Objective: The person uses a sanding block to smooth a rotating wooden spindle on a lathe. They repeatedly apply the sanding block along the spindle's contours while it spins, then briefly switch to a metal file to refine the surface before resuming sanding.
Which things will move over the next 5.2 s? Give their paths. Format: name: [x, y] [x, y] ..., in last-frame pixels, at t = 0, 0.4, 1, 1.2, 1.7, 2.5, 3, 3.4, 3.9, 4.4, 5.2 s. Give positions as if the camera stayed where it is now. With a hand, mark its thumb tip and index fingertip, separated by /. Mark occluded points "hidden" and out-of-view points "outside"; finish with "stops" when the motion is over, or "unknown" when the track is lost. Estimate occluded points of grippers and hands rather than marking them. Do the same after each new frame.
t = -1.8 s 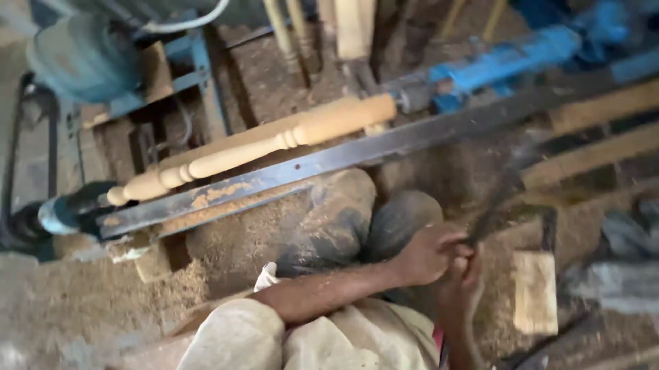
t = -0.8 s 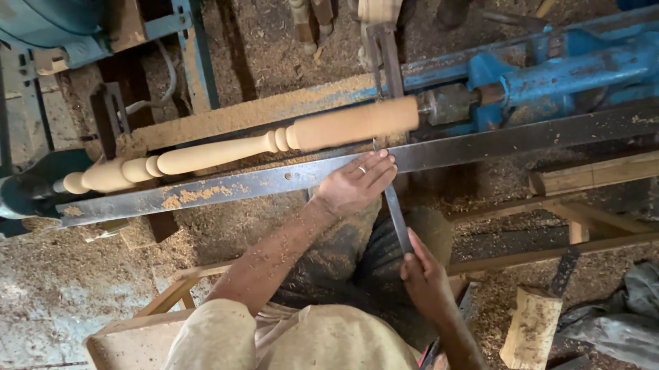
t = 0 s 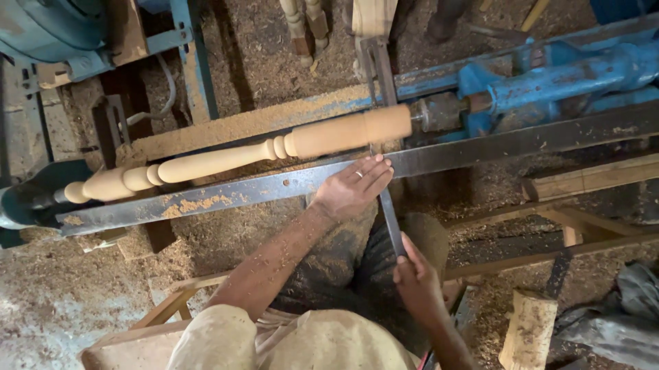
flat metal turning chisel: [390, 218] [388, 214] [394, 208] [394, 207] [400, 206] [412, 200] [399, 205] [398, 203] [409, 205] [413, 205] [392, 206]
left hand: [376, 185]/[389, 169] [374, 185]/[392, 164] [382, 178]/[402, 157] [383, 176]/[404, 155] [385, 174]/[401, 155] [387, 169]/[399, 149] [383, 170]/[404, 150] [376, 173]/[395, 155] [378, 175]/[392, 157] [379, 176]/[391, 155] [372, 172]/[393, 155]
right hand: [400, 260]/[402, 234] [392, 256]/[393, 231] [394, 251]/[397, 226] [391, 249]/[396, 225] [403, 245]/[406, 221] [426, 236]/[422, 211] [399, 243]/[401, 218] [400, 239]/[401, 214] [423, 240]/[419, 213] [430, 236]/[426, 211] [396, 242]/[397, 217]

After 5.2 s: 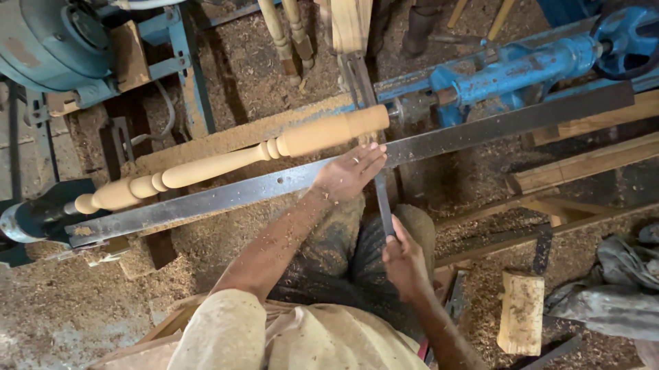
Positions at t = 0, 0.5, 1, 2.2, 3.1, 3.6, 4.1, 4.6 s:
flat metal turning chisel: [384, 205] [392, 201] [390, 207] [388, 210] [387, 204] [384, 206] [371, 208] [384, 208]
left hand: [364, 173]/[382, 156] [361, 178]/[372, 158] [359, 180]/[370, 162] stops
right hand: [389, 239]/[389, 216] [411, 236]/[404, 212] [409, 241]/[405, 217] [400, 242]/[398, 220] [401, 239]/[398, 215] [394, 241]/[392, 220] [369, 245]/[375, 222] [394, 242]/[393, 219]

